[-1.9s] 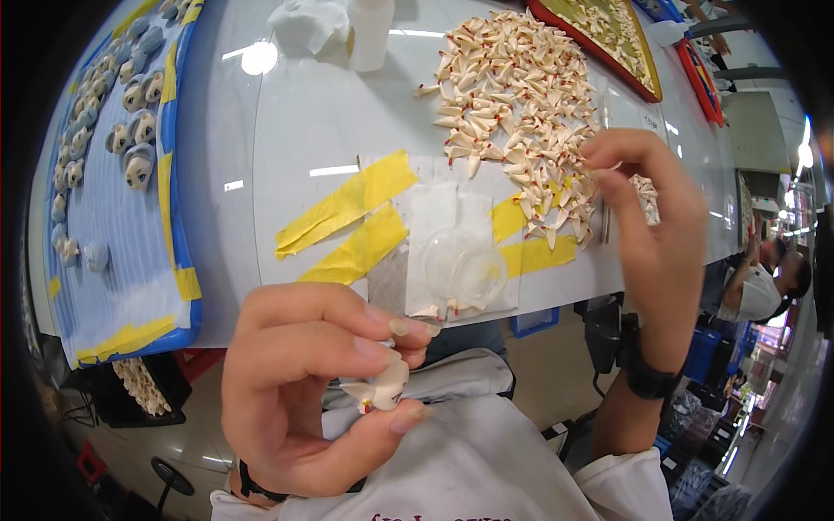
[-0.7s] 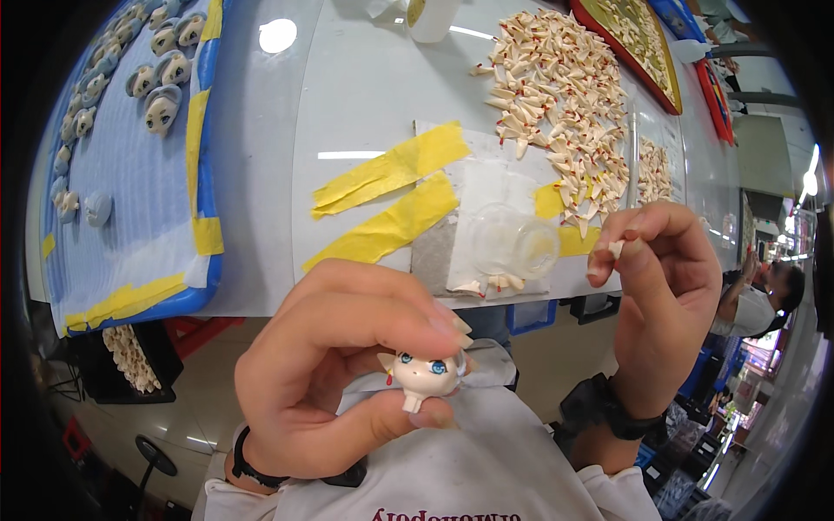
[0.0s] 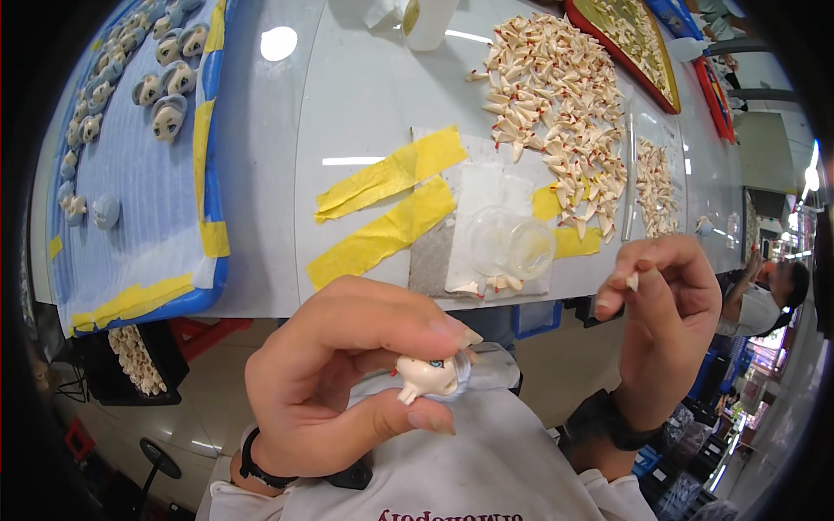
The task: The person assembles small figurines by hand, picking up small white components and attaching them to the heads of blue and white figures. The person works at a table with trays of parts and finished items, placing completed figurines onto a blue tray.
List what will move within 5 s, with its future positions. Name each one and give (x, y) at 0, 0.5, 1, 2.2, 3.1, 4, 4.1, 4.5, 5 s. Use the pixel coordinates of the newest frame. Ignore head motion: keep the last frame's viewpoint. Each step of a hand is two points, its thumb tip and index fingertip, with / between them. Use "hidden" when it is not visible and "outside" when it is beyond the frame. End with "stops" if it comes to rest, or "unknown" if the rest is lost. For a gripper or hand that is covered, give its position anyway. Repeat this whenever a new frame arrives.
blue-haired doll head: (431, 373) (468, 434) hidden (439, 357) (430, 341) (715, 210) stops
blue-haired doll head: (106, 211) (106, 211) (106, 211) (106, 211) (106, 211) (108, 237) (109, 236) (153, 311) (420, 343)
small cream pointed ear: (632, 281) (557, 395) (541, 450) (539, 388) hidden hidden hidden hidden hidden
small cream pointed ear: hidden hidden hidden hidden hidden (664, 203) (665, 202) (718, 219) (548, 256)
left hand: (462, 434)/(418, 331) (519, 427)/(525, 410) (532, 461)/(507, 447) (520, 450)/(454, 309) (517, 376)/(547, 353) (104, 247)/(104, 215) (100, 245)/(99, 213) (202, 372)/(150, 298) (484, 414)/(428, 344)
right hand: (648, 272)/(646, 256) (562, 392)/(615, 359) (537, 440)/(554, 422) (550, 376)/(581, 364) (533, 423)/(564, 302) (675, 213)/(679, 205) (676, 212)/(679, 204) (719, 228)/(717, 221) (581, 254)/(596, 233)

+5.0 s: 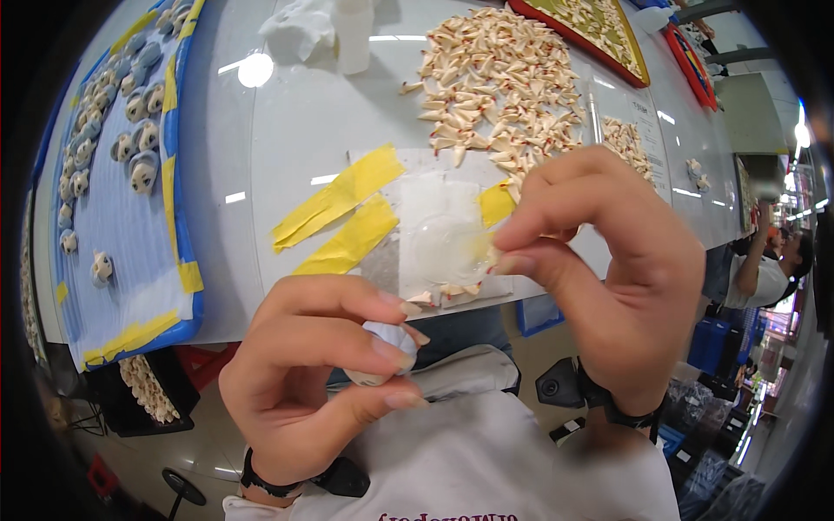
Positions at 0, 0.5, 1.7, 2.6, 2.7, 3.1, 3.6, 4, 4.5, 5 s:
blue-haired doll head: (383, 353) (378, 364) (479, 401) (368, 369) (367, 374) (360, 360) (369, 360) (360, 367) (398, 372) (426, 405)
small cream pointed ear: (493, 258) (512, 270) (499, 402) (380, 383) (379, 389) (333, 366) (331, 356) (344, 370) (364, 390) (387, 411)
small cream pointed ear: hidden hidden hidden (559, 202) (575, 192) (654, 233) (605, 260) (505, 242) (509, 287) (443, 398)
left hand: (432, 420)/(371, 355) (426, 426)/(375, 317) (475, 424)/(458, 375) (435, 401)/(362, 339) (430, 402)/(361, 347) (413, 394)/(332, 338) (407, 406)/(370, 385) (399, 427)/(341, 332) (436, 457)/(383, 321) (455, 461)/(405, 363)
right hand: (532, 251)/(540, 228) (527, 271)/(552, 242) (491, 379)/(531, 393) (587, 201)/(588, 189) (598, 197)/(600, 189) (656, 245)/(660, 220) (604, 273)/(610, 224) (519, 247)/(534, 232) (506, 297)/(523, 289) (455, 404)/(476, 397)

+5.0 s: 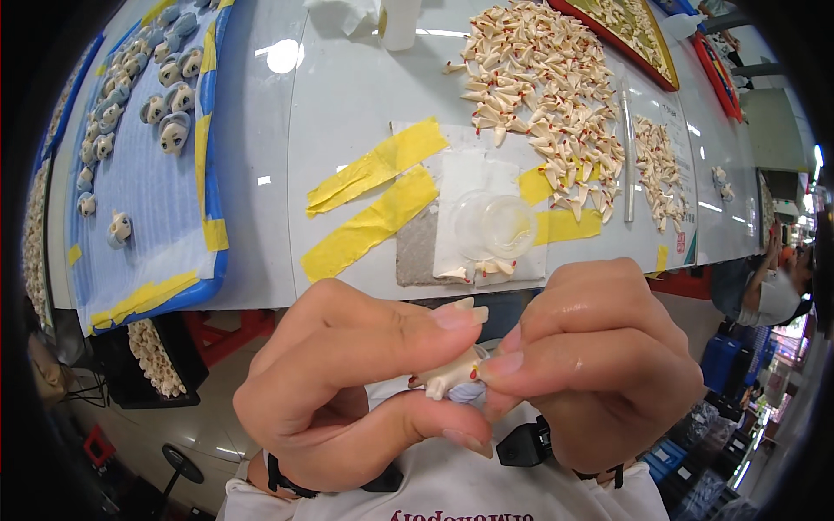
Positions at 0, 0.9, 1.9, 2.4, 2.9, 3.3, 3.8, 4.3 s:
blue-haired doll head: (459, 378) (723, 238) (727, 232) (731, 225) stops
blue-haired doll head: (120, 228) (121, 231) (405, 349) (432, 346) (389, 314) (372, 315) (336, 293) (420, 338)
small cream pointed ear: hidden hidden (701, 180) (710, 241) (684, 228) (650, 213) (534, 231) (536, 348)
left hand: (482, 440)/(441, 330) (110, 244)/(105, 209) (436, 400)/(375, 298) (442, 381)/(428, 336) (416, 367)/(396, 287) (426, 386)/(377, 291) (388, 363)/(370, 285) (468, 413)/(442, 307)
right hand: (486, 381)/(513, 369) (722, 241)/(731, 221) (711, 186)/(707, 179) (718, 239)/(707, 228) (685, 266)/(680, 264) (662, 206)/(671, 199) (550, 233)/(571, 210) (515, 366)/(575, 322)

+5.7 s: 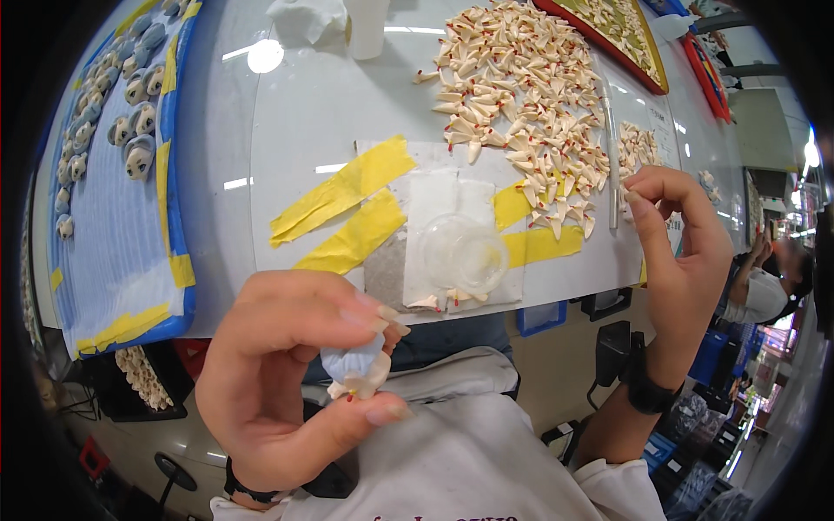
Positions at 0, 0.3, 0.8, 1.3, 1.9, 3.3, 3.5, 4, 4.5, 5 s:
blue-haired doll head: (356, 363) (374, 380) (363, 386) (370, 392) (378, 421) (502, 369) (718, 227) (711, 196) hidden hidden
blue-haired doll head: (120, 130) (120, 130) (120, 130) (120, 130) (120, 130) (120, 130) (120, 130) (120, 130) (131, 231) (125, 359)
small cream pointed ear: (354, 387) (375, 400) (361, 404) (340, 399) hidden hidden hidden hidden hidden hidden
small cream pointed ear: hidden (578, 203) (585, 217) (620, 241) (506, 262) (522, 361) hidden hidden hidden hidden
small cream pointed ear: hidden hidden hidden hidden hidden hidden hidden hidden (658, 195) (705, 193)
left hand: (414, 425)/(343, 321) (422, 433)/(361, 338) (412, 430)/(353, 343) (409, 438)/(361, 359) (410, 462)/(360, 382) (505, 410)/(485, 368) (240, 327)/(173, 269) (131, 221)/(123, 159) (126, 256)/(123, 212) (146, 396)/(107, 349)
right hand: (632, 210)/(641, 196) (605, 210)/(609, 196) (611, 219)/(612, 206) (638, 252)/(655, 230) (548, 267)/(547, 264) (497, 429)/(532, 338) (724, 228)/(724, 209) (716, 196)/(722, 183) (671, 205)/(671, 191) (712, 203)/(715, 198)

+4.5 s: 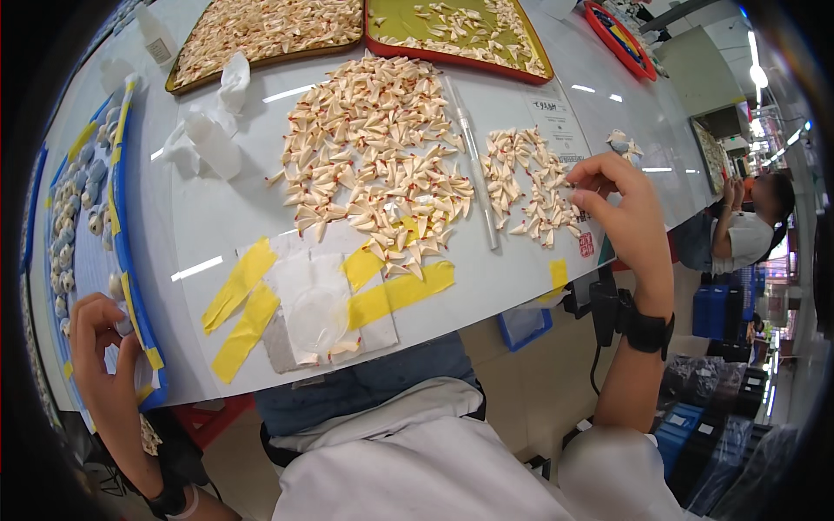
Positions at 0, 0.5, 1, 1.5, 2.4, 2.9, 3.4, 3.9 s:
blue-haired doll head: (123, 324) (130, 411) (252, 420) (236, 415) (268, 428) (302, 424) (233, 396) (239, 402)
small cream pointed ear: (568, 191) (613, 172) (551, 290) (397, 299) (326, 436) (327, 425) (254, 410) (261, 413)
small cream pointed ear: hidden hidden hidden hidden hidden hidden (449, 215) (486, 198)
left hand: (122, 343)/(114, 312) (145, 433)/(118, 407) (291, 444)/(268, 390) (278, 453)/(254, 373) (332, 471)/(291, 395) (356, 443)/(301, 399) (293, 430)/(224, 368) (296, 434)/(230, 371)
right hand: (585, 197)/(582, 182) (623, 180)/(626, 174) (543, 311)/(560, 270) (395, 301)/(417, 272) (331, 433)/(331, 432) (347, 398)/(340, 418) (467, 216)/(460, 197) (502, 200)/(510, 189)

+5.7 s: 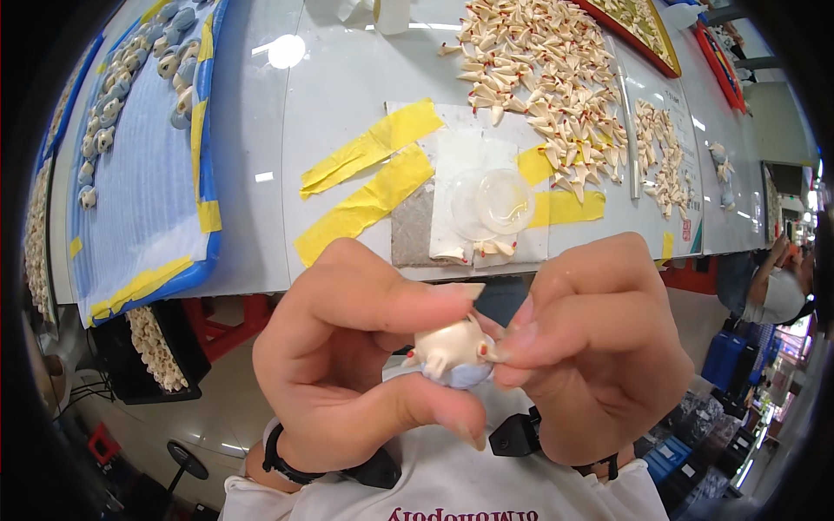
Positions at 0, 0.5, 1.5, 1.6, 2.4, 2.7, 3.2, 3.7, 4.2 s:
blue-haired doll head: (452, 352) (462, 313) hidden hidden hidden hidden hidden hidden hidden
blue-haired doll head: (186, 73) (186, 73) hidden hidden (194, 321) (371, 322) (396, 312) (403, 309) (478, 298)
small cream pointed ear: (412, 356) (422, 320) hidden hidden hidden hidden hidden hidden hidden
small cream pointed ear: (489, 349) (497, 324) hidden hidden hidden hidden hidden hidden hidden
small cream pointed ear: hidden hidden (681, 177) (679, 175) (696, 189) (708, 199) (523, 213) (588, 245) (633, 334)
left hand: (477, 441)/(423, 307) (501, 403)/(425, 230) (135, 169)/(169, 78) (130, 162)/(164, 75) (249, 383)/(221, 292) (388, 366)/(392, 281) (419, 387)/(393, 264) (444, 366)/(404, 271) (499, 384)/(472, 264)
right hand: (492, 361)/(528, 344) (512, 350)/(546, 301) (690, 186)/(694, 175) (689, 184)/(693, 175) (727, 210)/(731, 200) (708, 209)/(723, 188) (554, 216)/(562, 189) (580, 271)/(621, 222) (645, 340)/(649, 299)

